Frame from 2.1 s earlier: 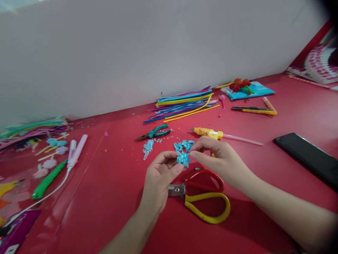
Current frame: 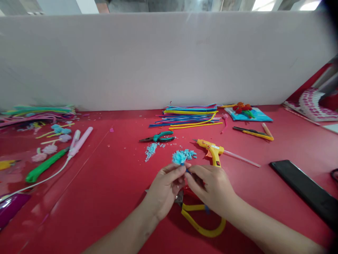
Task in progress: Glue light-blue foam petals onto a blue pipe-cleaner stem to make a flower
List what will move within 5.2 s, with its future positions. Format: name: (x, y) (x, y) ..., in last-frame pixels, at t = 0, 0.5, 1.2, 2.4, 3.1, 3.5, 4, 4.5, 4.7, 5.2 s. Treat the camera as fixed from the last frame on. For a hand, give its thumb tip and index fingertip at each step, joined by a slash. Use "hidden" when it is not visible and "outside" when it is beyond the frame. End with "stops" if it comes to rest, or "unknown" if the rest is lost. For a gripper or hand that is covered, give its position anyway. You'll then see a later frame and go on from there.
light-blue flower on blue pipe-cleaner stem: (181, 160) (176, 161) (174, 162) (177, 166) (177, 166) (177, 166) (170, 161) stops
yellow hot glue gun: (212, 150) (208, 148) (216, 143) (210, 171) (209, 171) (207, 170) (217, 153) (219, 146) (217, 149) (215, 149)
left hand: (186, 168)/(186, 167) (175, 159)/(179, 159) (174, 158)/(173, 160) (176, 161)/(174, 164) (175, 161)/(175, 164) (174, 161)/(175, 164) (168, 157)/(168, 157) (171, 157)/(171, 158) stops
right hand: (188, 174)/(189, 180) (207, 154)/(216, 157) (208, 154)/(205, 156) (201, 180)/(204, 184) (201, 179)/(201, 181) (200, 179)/(198, 178) (209, 161)/(206, 162) (212, 148)/(220, 160) (217, 151)/(226, 159) (182, 161)/(183, 160)

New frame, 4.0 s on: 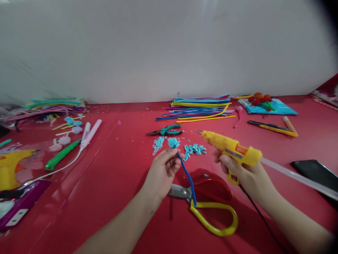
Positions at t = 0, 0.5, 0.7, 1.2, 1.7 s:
yellow hot glue gun: (233, 150) (232, 141) (231, 144) stops
left hand: (176, 151)/(176, 151) (179, 152)/(179, 152) (180, 151)/(179, 152) (180, 152)/(178, 153) (185, 155)/(184, 160)
right hand: (222, 157)/(217, 158) (224, 143)/(232, 156) (229, 146)/(239, 156) (191, 155)/(191, 155) (205, 155)/(200, 156)

